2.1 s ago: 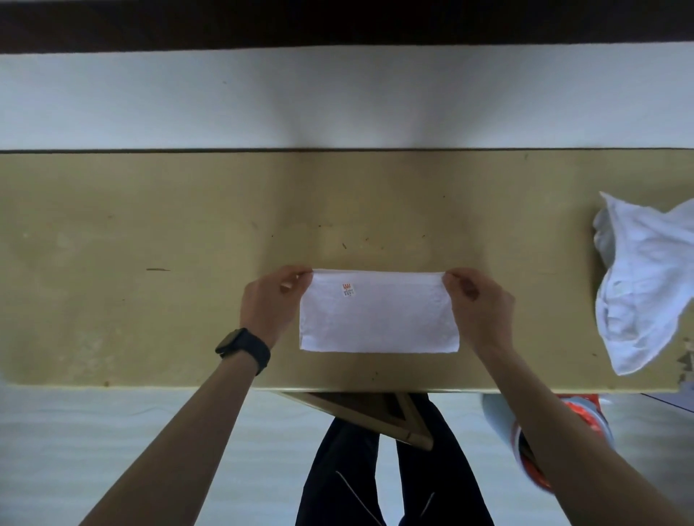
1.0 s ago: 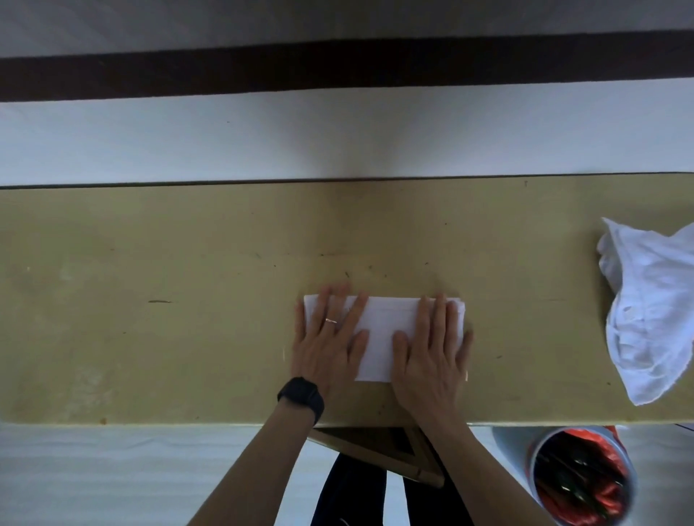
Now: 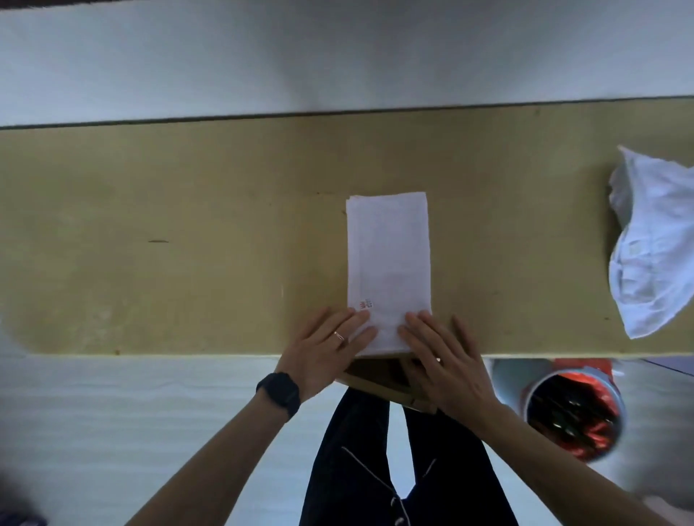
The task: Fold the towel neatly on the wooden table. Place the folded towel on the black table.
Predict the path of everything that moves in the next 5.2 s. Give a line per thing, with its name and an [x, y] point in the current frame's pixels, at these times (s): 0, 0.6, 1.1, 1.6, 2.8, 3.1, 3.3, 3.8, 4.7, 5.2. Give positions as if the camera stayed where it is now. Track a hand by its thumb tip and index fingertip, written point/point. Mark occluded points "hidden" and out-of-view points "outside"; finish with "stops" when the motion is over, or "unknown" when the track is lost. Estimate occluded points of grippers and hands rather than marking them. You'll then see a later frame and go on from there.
small white towel: [389, 273] [378, 268] [370, 256] [372, 255] [381, 256] outside hidden hidden hidden hidden
left hand: [352, 349]/[368, 325] [358, 293]/[356, 294] [342, 240]/[341, 252] [355, 262]/[336, 244] [355, 251]/[341, 249] [158, 390]/[178, 367] unknown
right hand: [412, 358]/[408, 325] [413, 281]/[417, 276] [406, 222]/[406, 230] [402, 250]/[422, 236] [398, 242]/[406, 233] [301, 277]/[302, 284] unknown

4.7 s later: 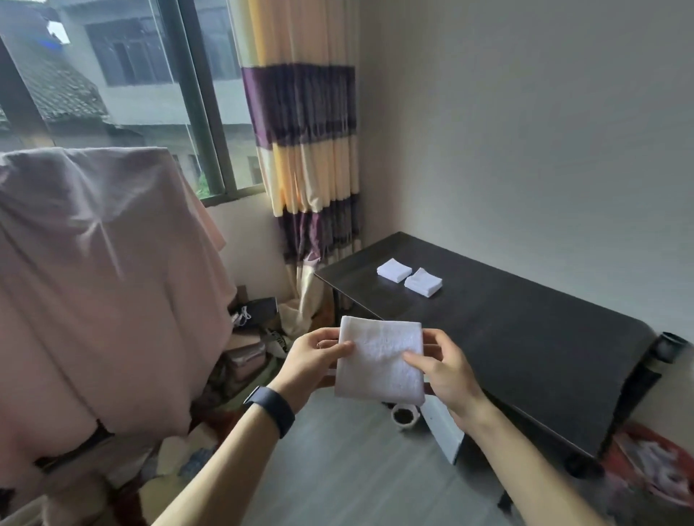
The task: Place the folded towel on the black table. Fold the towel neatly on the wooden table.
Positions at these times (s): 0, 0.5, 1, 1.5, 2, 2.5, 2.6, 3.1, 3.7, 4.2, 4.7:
small white towel: [380, 360] [352, 264] [376, 245] [389, 245] [392, 251] [392, 248] [392, 248] [392, 255] [388, 243] hidden hidden
left hand: [353, 346]/[353, 340] [343, 266]/[343, 265] [369, 252]/[369, 253] [385, 253]/[385, 255] [389, 259]/[388, 260] [387, 261]/[390, 255] [388, 263]/[394, 256] [390, 267]/[394, 262] [427, 270]/[440, 266] [554, 367]/[611, 364] unknown
right hand: [405, 351]/[409, 337] [371, 274]/[376, 268] [387, 260]/[392, 258] [400, 260]/[405, 260] [403, 268]/[410, 270] [398, 265]/[407, 265] [395, 266]/[405, 264] [393, 268]/[404, 269] [440, 280]/[452, 278] [535, 421]/[575, 430] unknown

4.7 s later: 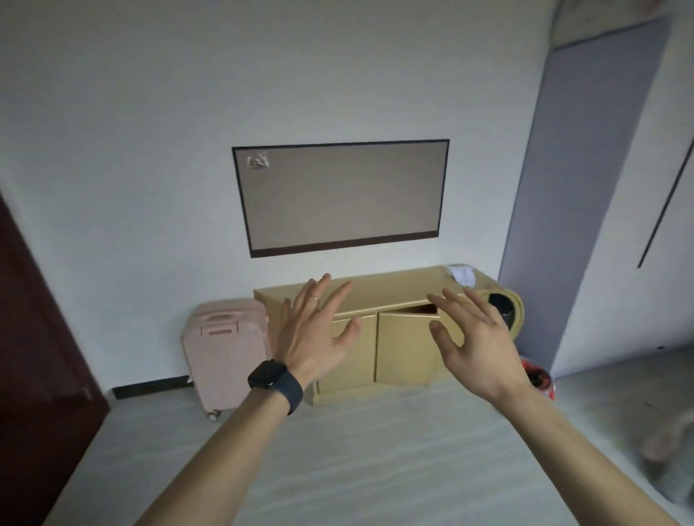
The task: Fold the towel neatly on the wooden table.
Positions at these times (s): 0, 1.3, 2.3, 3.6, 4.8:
small white towel: [462, 274] [462, 274] [461, 269] [422, 249] [413, 280]
left hand: [357, 315]/[349, 278] [437, 234]/[433, 230] [438, 283]/[432, 278] [409, 246]/[407, 252] [400, 286]/[401, 292]
right hand: [435, 324]/[430, 299] [472, 245]/[473, 240] [465, 281]/[465, 281] [437, 239]/[434, 238] [440, 288]/[438, 289]

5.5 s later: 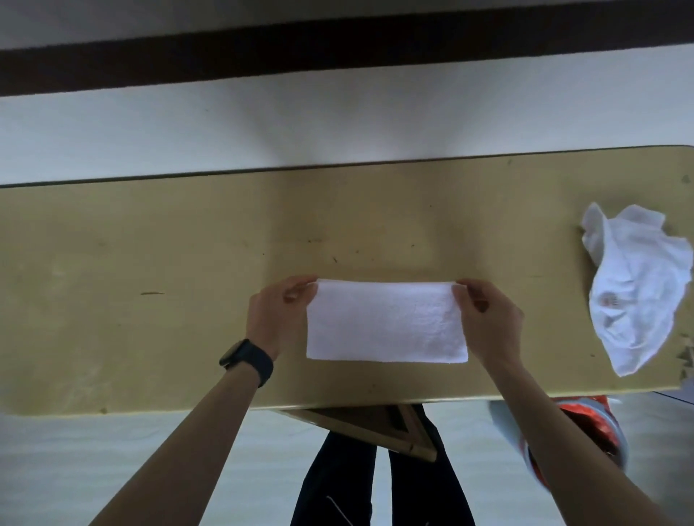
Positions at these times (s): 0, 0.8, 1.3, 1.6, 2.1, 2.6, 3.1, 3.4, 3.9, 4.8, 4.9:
small white towel: [386, 321] [391, 320] [389, 314] [387, 289] [393, 313] [391, 335] [390, 302] stops
left hand: [313, 285]/[315, 276] [324, 286]/[313, 270] [356, 321]/[351, 291] [360, 349]/[355, 329] [362, 398]/[374, 359] [365, 395]/[375, 377] [362, 279]/[361, 285] [361, 272]/[357, 281] [372, 300]/[356, 275] [372, 287]/[345, 284] [373, 287]/[348, 288]
right hand: [463, 289]/[457, 282] [469, 288]/[474, 274] [415, 309]/[433, 284] [381, 261]/[374, 239] [418, 404]/[415, 361] [426, 397]/[416, 382] [428, 274]/[425, 281] [426, 269]/[424, 279] [425, 288]/[438, 274] [410, 295]/[437, 288] [409, 294]/[430, 289]

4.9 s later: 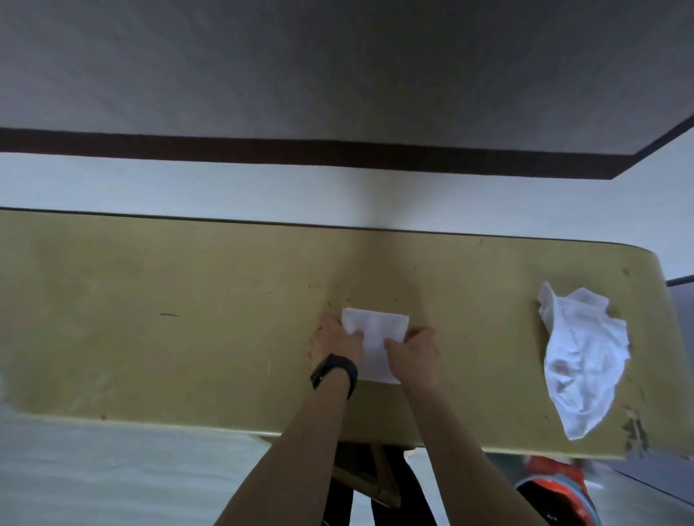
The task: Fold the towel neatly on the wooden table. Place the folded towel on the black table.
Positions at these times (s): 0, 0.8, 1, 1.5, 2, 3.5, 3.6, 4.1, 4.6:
small white towel: [374, 344] outside hidden hidden hidden hidden hidden hidden hidden
left hand: [358, 332]/[337, 330] outside unknown
right hand: [389, 342]/[408, 339] outside unknown

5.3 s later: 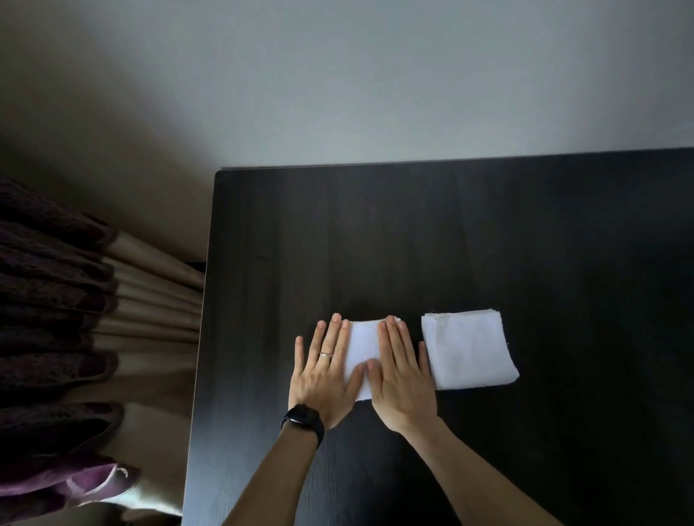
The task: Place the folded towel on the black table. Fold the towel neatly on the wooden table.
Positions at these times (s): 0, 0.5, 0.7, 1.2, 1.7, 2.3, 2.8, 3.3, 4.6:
small white towel: [365, 358] [377, 371] [377, 371] hidden hidden hidden hidden hidden hidden
left hand: [361, 361]/[339, 323] [386, 389]/[377, 341] [547, 458]/[531, 388] unknown
right hand: [373, 362]/[387, 327] [480, 419]/[481, 371] outside unknown

